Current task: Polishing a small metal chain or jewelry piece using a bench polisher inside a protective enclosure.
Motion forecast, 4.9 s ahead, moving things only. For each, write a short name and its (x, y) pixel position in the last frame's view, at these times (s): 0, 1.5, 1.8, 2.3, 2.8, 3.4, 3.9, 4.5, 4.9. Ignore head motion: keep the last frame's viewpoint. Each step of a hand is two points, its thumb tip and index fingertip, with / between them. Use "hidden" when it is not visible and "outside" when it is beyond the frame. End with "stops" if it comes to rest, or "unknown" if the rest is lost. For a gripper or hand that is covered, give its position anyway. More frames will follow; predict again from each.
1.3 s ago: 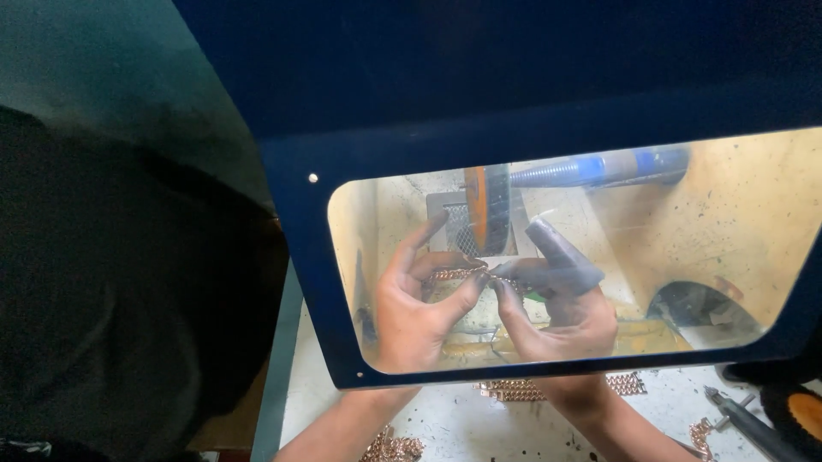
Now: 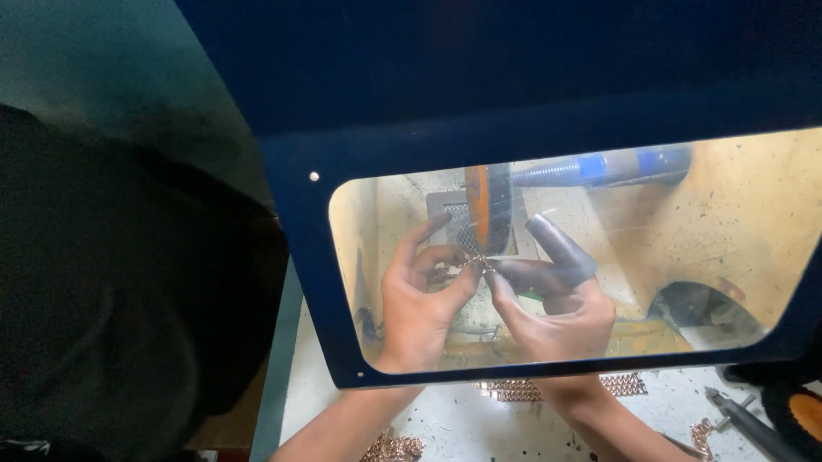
left hand: (484, 264)/(448, 216) (482, 256)/(450, 223) (483, 254)/(448, 222) (488, 274)/(453, 227) (485, 277)/(450, 225) (482, 258)/(445, 224) (479, 252)/(443, 220) (484, 272)/(434, 208) (481, 253)/(438, 209)
right hand: (489, 281)/(539, 222) (493, 273)/(531, 218) (491, 273)/(534, 220) (506, 285)/(531, 219) (506, 279)/(538, 217) (493, 274)/(528, 222) (490, 273)/(527, 221) (501, 281)/(553, 221) (498, 264)/(511, 246)

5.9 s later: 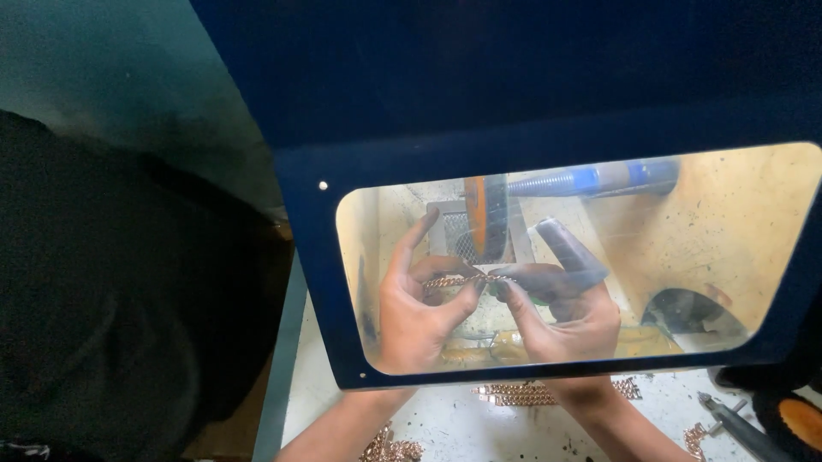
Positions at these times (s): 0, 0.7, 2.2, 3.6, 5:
left hand: (485, 281)/(432, 211) (479, 259)/(437, 223) (480, 259)/(441, 218) (485, 287)/(440, 215) (486, 280)/(432, 215)
right hand: (500, 290)/(548, 227) (489, 277)/(525, 230) (492, 279)/(524, 228) (501, 288)/(552, 228) (496, 294)/(529, 247)

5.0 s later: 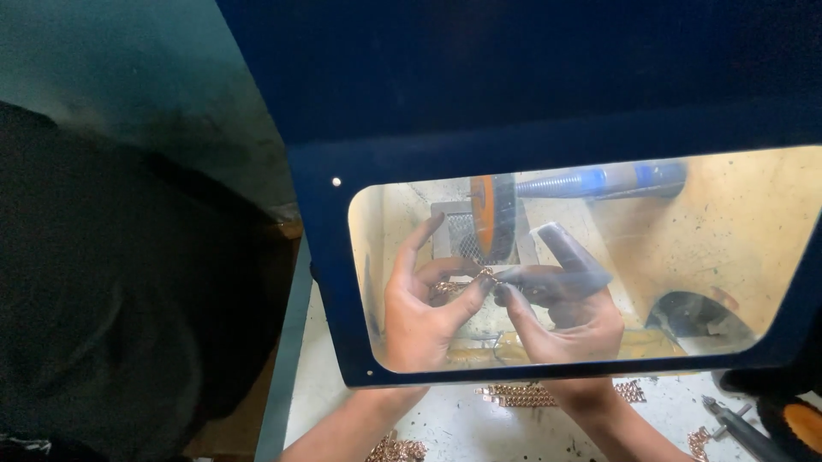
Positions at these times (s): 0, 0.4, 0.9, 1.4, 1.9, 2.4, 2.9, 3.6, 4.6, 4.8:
left hand: (493, 279)/(439, 214) (493, 282)/(445, 213) (497, 277)/(457, 220) (489, 260)/(451, 220) (494, 279)/(444, 212) (492, 282)/(450, 217) (496, 293)/(461, 226) (495, 290)/(457, 224) (487, 261)/(438, 219) (489, 265)/(438, 216)
right hand: (502, 294)/(535, 247) (508, 292)/(522, 266) (506, 287)/(553, 228) (496, 273)/(531, 229) (500, 296)/(542, 236) (501, 297)/(546, 234) (510, 286)/(554, 232) (508, 285)/(553, 230) (498, 275)/(533, 234) (504, 286)/(518, 262)

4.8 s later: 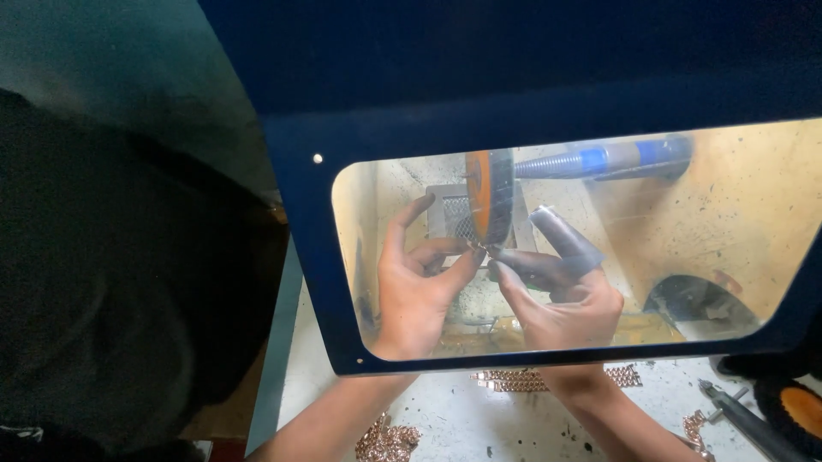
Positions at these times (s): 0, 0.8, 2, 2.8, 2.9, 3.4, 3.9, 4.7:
rose-gold link chain bracelet: (478, 248) (479, 267) (478, 251) (491, 259) (491, 261) (484, 249) stops
left hand: (484, 248)/(431, 197) (489, 270)/(446, 197) (477, 256)/(428, 193) (493, 265)/(437, 193) (494, 268)/(441, 196) (489, 251)/(435, 199) stops
right hand: (499, 269)/(514, 245) (502, 277)/(553, 218) (493, 261)/(536, 213) (505, 276)/(560, 214) (505, 273)/(562, 213) (480, 246)/(519, 236) (500, 264)/(530, 227) (486, 248)/(523, 222)

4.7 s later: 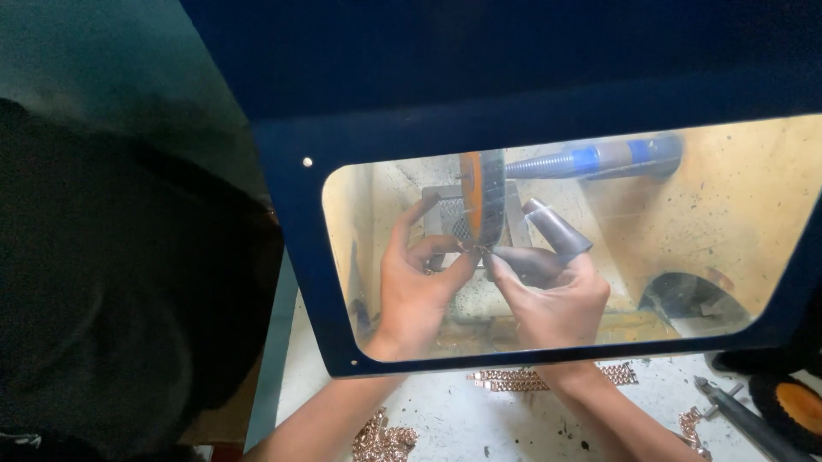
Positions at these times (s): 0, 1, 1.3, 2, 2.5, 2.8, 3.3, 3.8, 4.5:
rose-gold link chain bracelet: (475, 250) (467, 249) (466, 257) (470, 263) (469, 269) (466, 266) (469, 277) stops
left hand: (479, 253)/(430, 195) (480, 252)/(432, 187) (479, 268)/(447, 208) (474, 263)/(471, 249) (468, 275)/(464, 257) (470, 272)/(468, 252) (473, 258)/(462, 235) stops
right hand: (478, 248)/(514, 222) (484, 251)/(500, 220) (480, 264)/(507, 215) (474, 266)/(506, 205) (477, 271)/(491, 227) (456, 274)/(456, 248) (469, 249)/(465, 257) (475, 252)/(473, 266) (476, 250)/(477, 268)

